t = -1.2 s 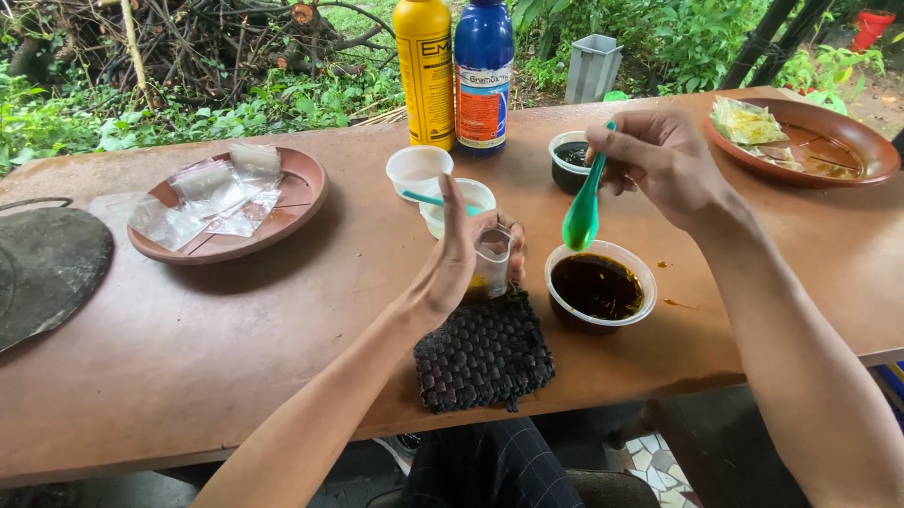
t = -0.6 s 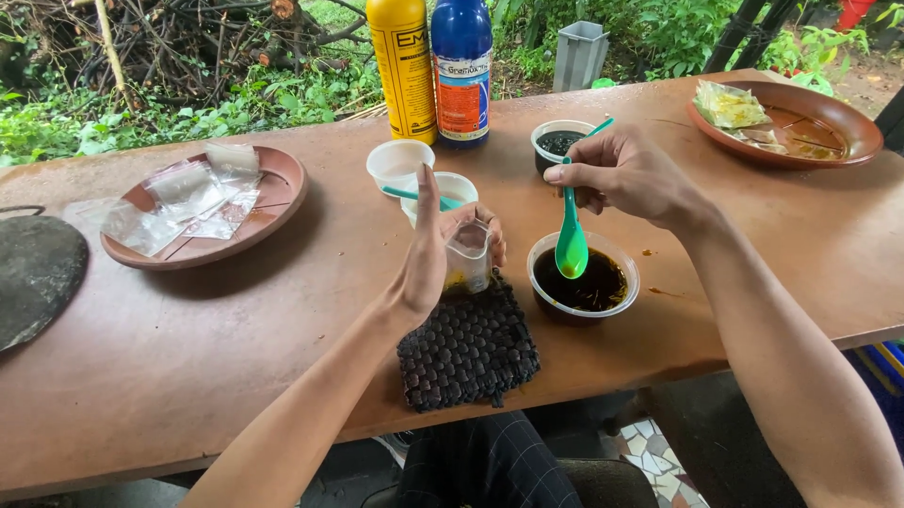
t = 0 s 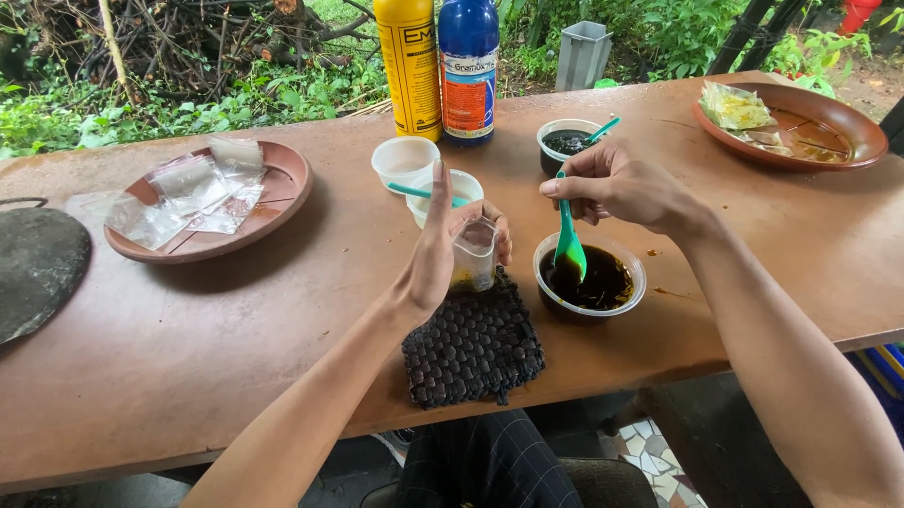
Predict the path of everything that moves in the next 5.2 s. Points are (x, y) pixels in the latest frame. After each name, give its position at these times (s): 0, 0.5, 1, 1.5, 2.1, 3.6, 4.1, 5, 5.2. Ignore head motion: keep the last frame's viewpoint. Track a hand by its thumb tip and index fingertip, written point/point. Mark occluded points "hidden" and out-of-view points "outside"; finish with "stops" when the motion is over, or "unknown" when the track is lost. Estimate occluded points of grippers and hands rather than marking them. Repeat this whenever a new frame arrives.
green plastic soup spoon: (568, 240) (574, 219) (566, 189) (529, 185) (489, 207) (563, 222) (560, 226) (572, 216) (569, 203)
right hand: (551, 191)/(553, 206) (557, 160)/(559, 181) (568, 137)/(567, 154) (541, 124)/(547, 147) (493, 160)/(509, 183) (547, 158)/(555, 179) (544, 171)/(552, 188) (551, 155)/(556, 179) (559, 144)/(562, 165)

